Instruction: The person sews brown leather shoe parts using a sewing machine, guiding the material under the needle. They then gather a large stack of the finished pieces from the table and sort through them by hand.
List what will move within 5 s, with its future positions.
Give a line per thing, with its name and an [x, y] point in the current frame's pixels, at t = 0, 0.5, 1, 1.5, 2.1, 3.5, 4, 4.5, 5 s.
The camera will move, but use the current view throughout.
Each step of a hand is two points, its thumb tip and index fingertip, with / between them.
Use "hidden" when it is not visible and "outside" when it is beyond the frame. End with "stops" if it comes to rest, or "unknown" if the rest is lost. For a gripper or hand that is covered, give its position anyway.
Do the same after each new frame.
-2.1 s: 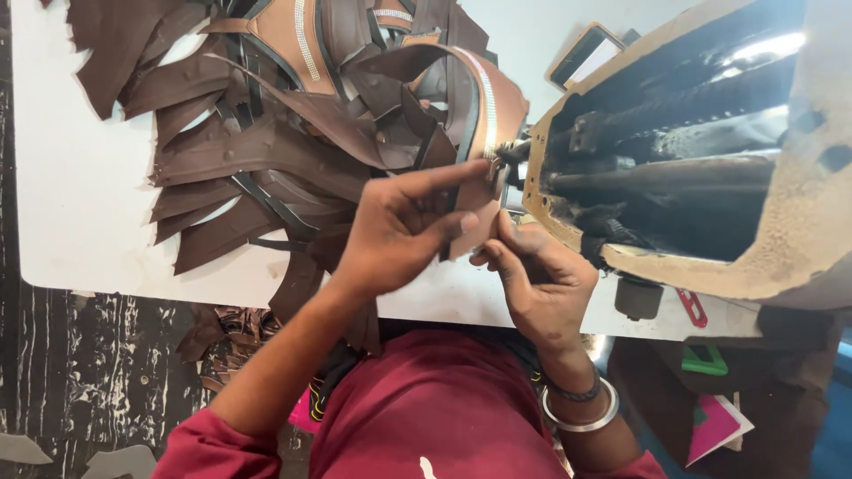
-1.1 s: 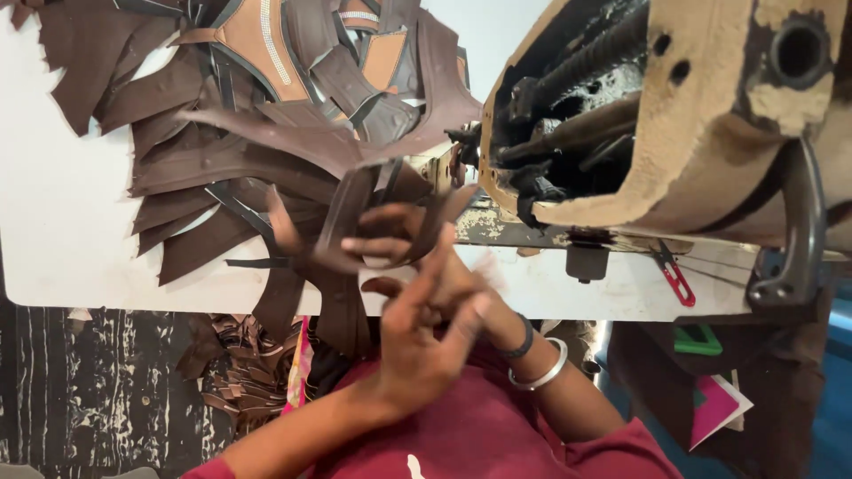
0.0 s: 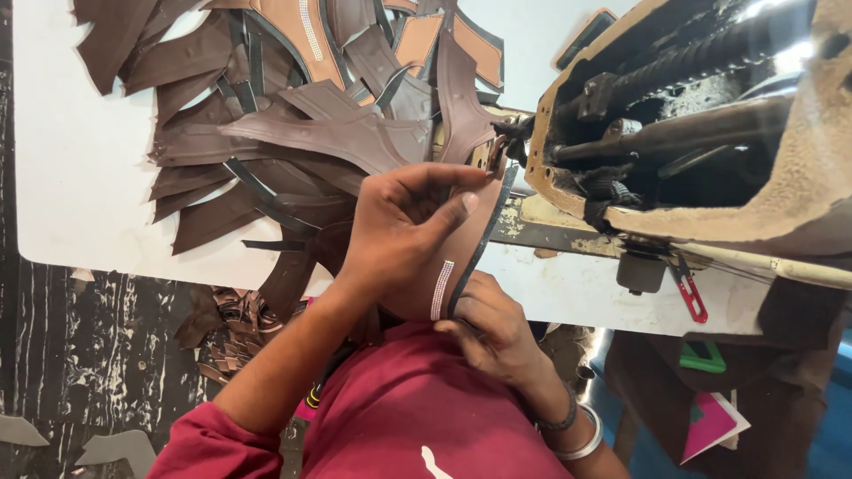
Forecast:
tan leather sandal upper with rhinestone strip: [455, 246] [451, 238] [474, 218] [476, 200] [478, 175] [491, 120] [485, 66] [489, 96] [489, 96]
left hand: [466, 201]/[477, 174] [474, 187]/[486, 159] [481, 189]/[491, 156] [473, 259]/[482, 198] [477, 242]/[457, 165] [490, 164]/[484, 113] [488, 97]/[466, 51] [424, 196]/[438, 153] [411, 204]/[387, 132]
right hand: [436, 326]/[450, 316] [444, 324]/[450, 314] [483, 301]/[486, 295] [486, 297]/[484, 284] [493, 268]/[499, 257] [485, 231]/[484, 241] [513, 211]/[508, 205] [658, 286]/[686, 278] [770, 317]/[794, 314]

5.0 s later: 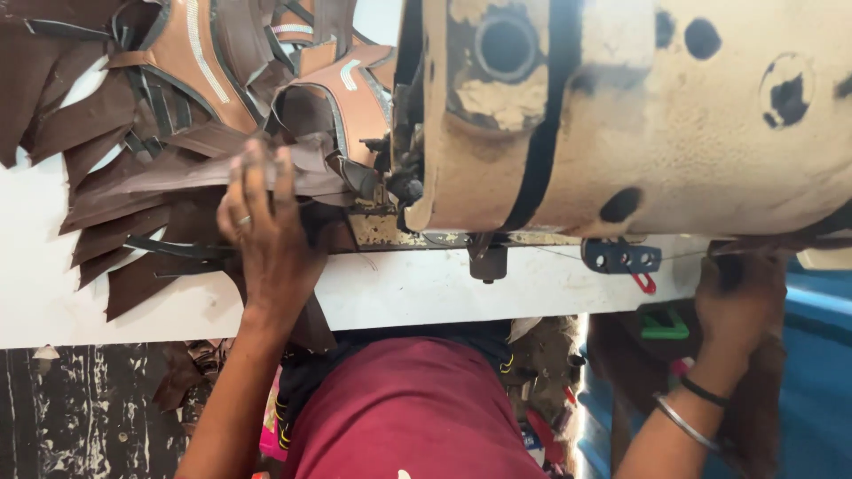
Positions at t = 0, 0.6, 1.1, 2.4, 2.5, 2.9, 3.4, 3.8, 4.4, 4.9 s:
left hand: [329, 218]/[280, 154] [306, 229]/[211, 157] [306, 252]/[217, 192] [303, 252]/[229, 196] stops
right hand: [709, 266]/[729, 259] [609, 262]/[622, 252] [524, 260]/[534, 248] stops

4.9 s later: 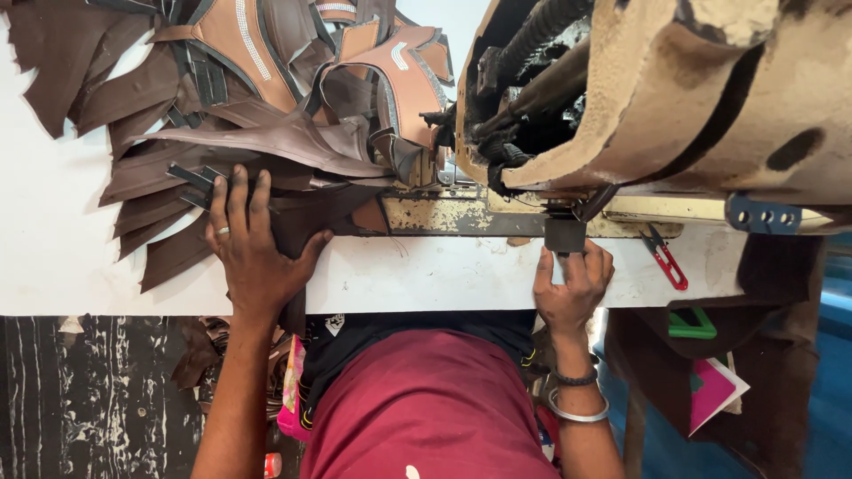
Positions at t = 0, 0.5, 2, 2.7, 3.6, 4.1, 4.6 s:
large stack of brown leather sandal pieces: hidden hidden [294, 249] [316, 272] [362, 263] [357, 272] [298, 311]
left hand: [329, 232]/[262, 175] [332, 244]/[267, 186] [324, 260]/[272, 263] [342, 273]/[320, 276] [378, 249]/[353, 254] [373, 257]/[373, 269] [301, 330]/[312, 325]
right hand: [545, 250]/[558, 242] [545, 257]/[556, 249] [341, 289]/[331, 251] [390, 272]/[389, 269] [431, 301]/[423, 276] unknown

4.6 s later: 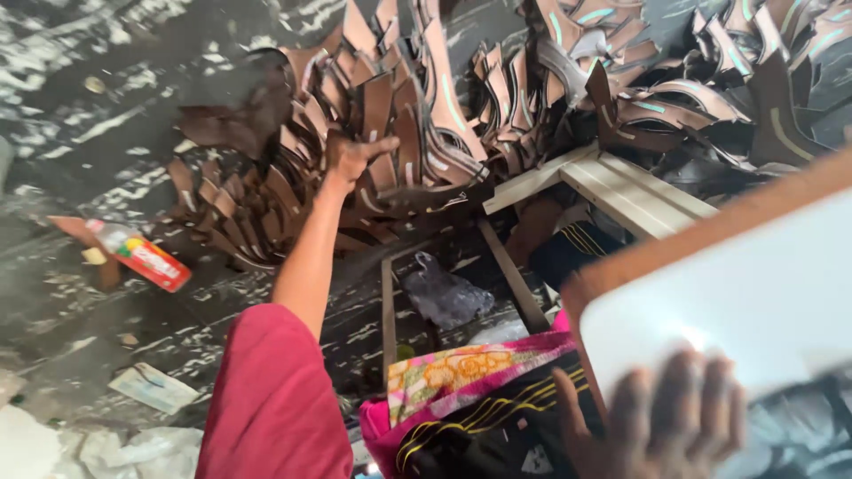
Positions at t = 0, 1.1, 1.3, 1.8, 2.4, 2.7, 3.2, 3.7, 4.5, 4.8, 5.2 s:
large stack of brown leather sandal pieces: [393, 120] hidden outside outside [742, 179] [671, 172] [751, 18] hidden hidden hidden hidden
right hand: [560, 369]/[640, 362] outside outside outside/[786, 477] outside/[781, 438] outside/[776, 464] outside outside outside/[746, 466] outside/[735, 456] outside

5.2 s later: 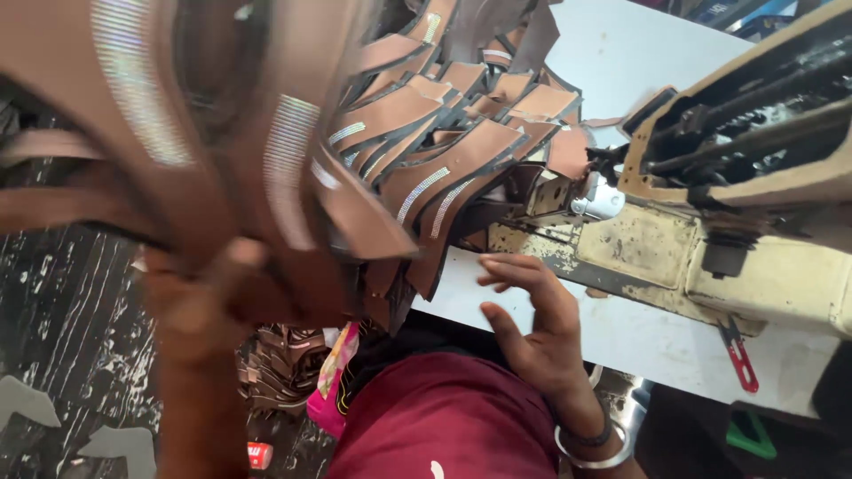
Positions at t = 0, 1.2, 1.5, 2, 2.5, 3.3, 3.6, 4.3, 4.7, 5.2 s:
small stack of brown leather sandal pieces: [200, 153] [499, 211] [496, 211] [490, 228] [497, 219] [545, 264] [548, 260] [455, 229] [533, 273] [603, 309]
left hand: [261, 247]/[216, 184] [436, 295]/[421, 239] [432, 296]/[428, 256] [438, 288]/[401, 220] [396, 253]/[424, 233] [481, 398]/[503, 299] [497, 376]/[522, 308] [272, 243]/[202, 215] [215, 227]/[154, 213] [492, 388]/[505, 347]
right hand: [482, 304]/[493, 261] [459, 297]/[536, 224] [493, 288]/[558, 216] [473, 306]/[519, 238] [484, 296]/[553, 226] [448, 339]/[520, 228] [478, 356]/[527, 242] [443, 269]/[431, 221] [456, 351]/[520, 236] [518, 375]/[576, 278]

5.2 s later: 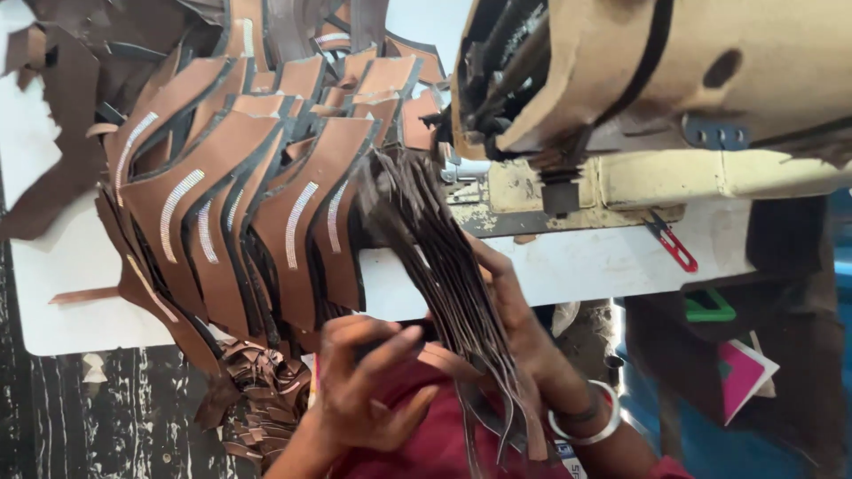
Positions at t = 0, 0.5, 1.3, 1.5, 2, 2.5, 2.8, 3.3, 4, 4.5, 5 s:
large stack of brown leather sandal pieces: [233, 200] [233, 200] [233, 200] [233, 200] [233, 200] [252, 195] [250, 196] [261, 197] [246, 207] [264, 198] [268, 187]
small stack of brown leather sandal pieces: [446, 286] [535, 268] [510, 233] [508, 233] [476, 223] stops
left hand: [426, 380]/[414, 341] [482, 322]/[478, 267] [492, 268]/[460, 213] [492, 268]/[457, 219] [421, 261]/[399, 240] [240, 254]/[120, 240] [264, 257]/[121, 231] [220, 261]/[142, 241] [247, 258]/[132, 238] [247, 286]/[177, 284] [235, 286]/[240, 246]
right hand: [440, 360]/[465, 240] [515, 300]/[544, 255] [523, 244]/[525, 243] [521, 238]/[531, 219] [500, 264]/[509, 265] [341, 278]/[344, 219] [311, 273]/[319, 238] [331, 261]/[349, 234] [440, 368]/[439, 340] [343, 291]/[350, 244] [348, 322]/[388, 209]

